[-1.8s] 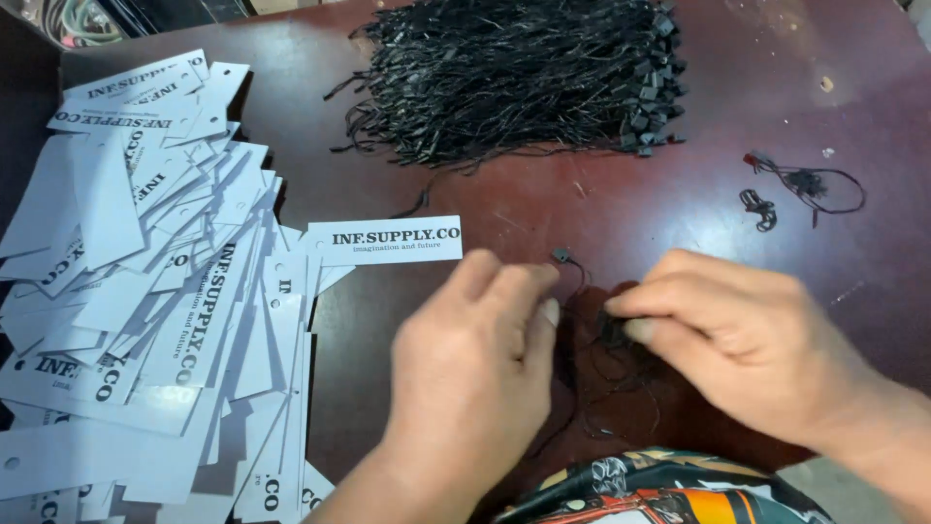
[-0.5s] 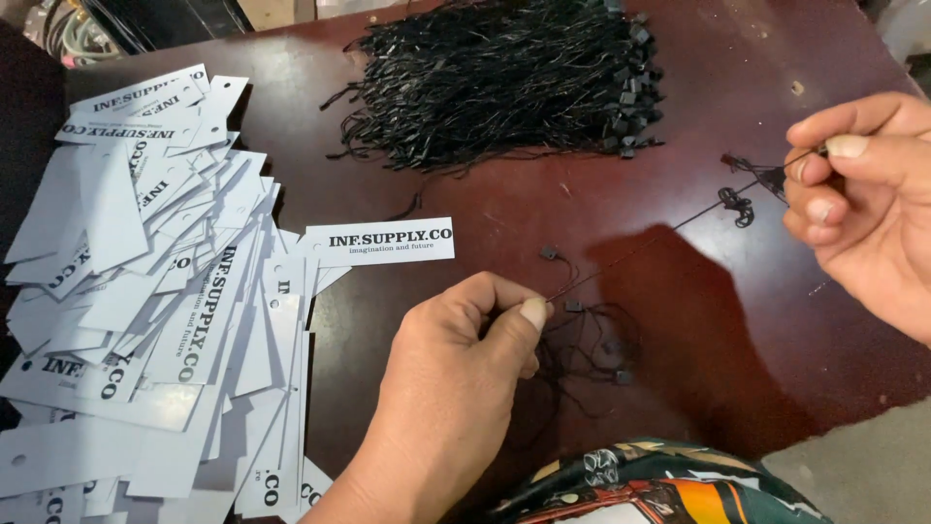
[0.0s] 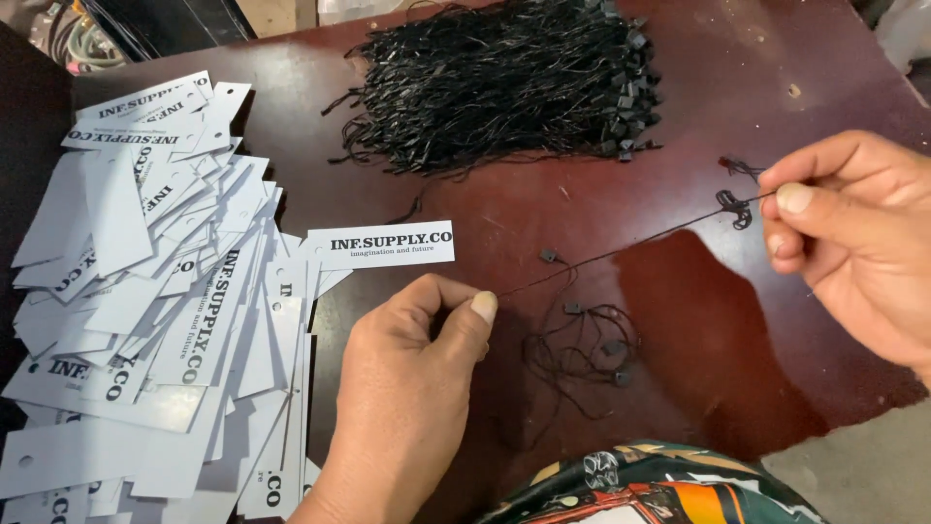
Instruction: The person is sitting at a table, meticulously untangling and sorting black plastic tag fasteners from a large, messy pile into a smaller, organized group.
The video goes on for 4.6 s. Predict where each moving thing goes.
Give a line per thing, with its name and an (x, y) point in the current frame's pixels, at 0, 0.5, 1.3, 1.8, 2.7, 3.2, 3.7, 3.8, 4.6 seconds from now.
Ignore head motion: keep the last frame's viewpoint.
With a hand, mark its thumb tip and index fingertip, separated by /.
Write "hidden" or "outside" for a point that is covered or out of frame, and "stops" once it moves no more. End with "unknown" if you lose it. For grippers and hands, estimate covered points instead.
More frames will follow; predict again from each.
black string tag fastener: (633, 245) (612, 275) (580, 252) (564, 122) (534, 68) hidden hidden hidden hidden
left hand: (484, 301)/(493, 336) (479, 306)/(494, 320) (421, 265)/(444, 264) (392, 150)/(409, 149) (387, 104)/(396, 118) (514, 287)/(520, 268) (535, 327)/(542, 305) (531, 323)/(539, 304) (599, 384)/(576, 318)
right hand: (778, 202)/(774, 186) (735, 242)/(722, 225) (729, 229)/(718, 213) (725, 87)/(727, 80) (668, 31)/(656, 28) (650, 361)/(639, 333) (640, 356)/(651, 375) (652, 347)/(659, 366) (615, 257)/(619, 276)

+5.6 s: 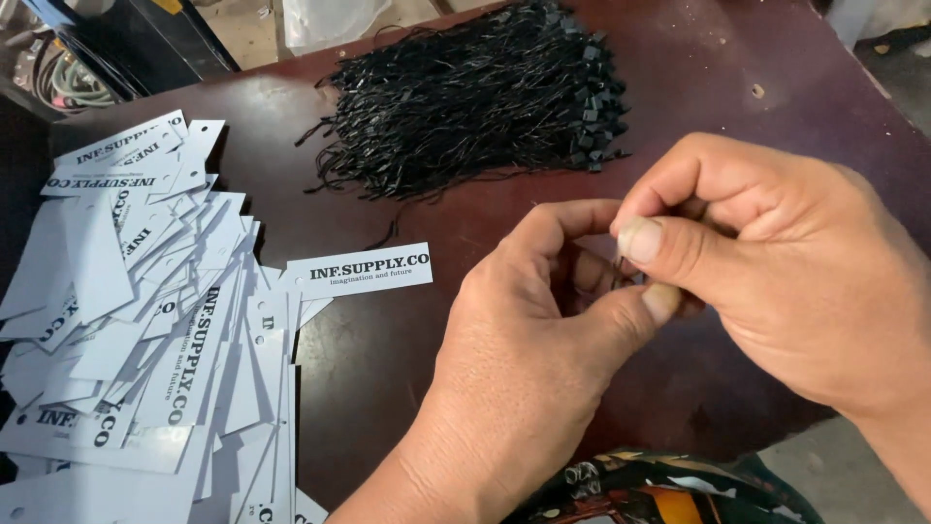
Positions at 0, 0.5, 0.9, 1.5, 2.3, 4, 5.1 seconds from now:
black string tag fastener: (626, 274) (647, 211) (571, 260) (504, 83) hidden hidden hidden
black string tag fastener: hidden hidden (584, 323) (584, 323) (576, 304) (692, 285) (562, 130)
left hand: (678, 286)/(640, 228) (485, 285)/(503, 312) (420, 303)/(435, 322) (363, 131)/(367, 156) (498, 316)/(502, 290) (641, 341)/(589, 219) (394, 208)/(397, 229)
right hand: (619, 234)/(616, 243) (798, 142)/(784, 128) (720, 223)/(713, 208) (637, 32)/(649, 32) (603, 329)/(586, 316) (757, 250)/(722, 227) (715, 75)/(714, 57)

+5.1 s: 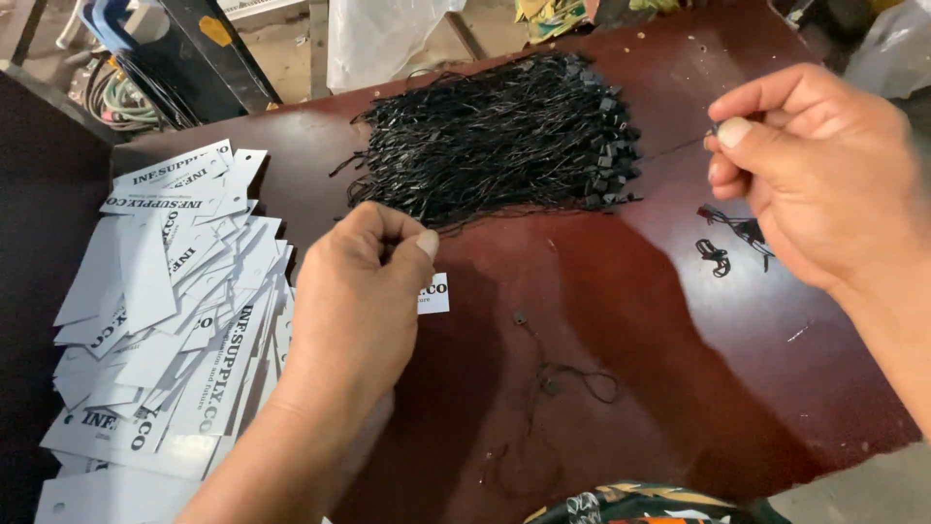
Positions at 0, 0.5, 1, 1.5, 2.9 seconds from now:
black string tag fastener: (579, 179) (530, 114) (518, 119) hidden hidden
left hand: (421, 243)/(422, 262) (395, 159)/(379, 192) (381, 157)/(380, 172) (380, 168)/(384, 174) (517, 336)/(522, 350)
right hand: (724, 134)/(723, 118) (674, 72)/(664, 75) (653, 73)/(651, 81) (650, 82)/(634, 73) (870, 326)/(832, 305)

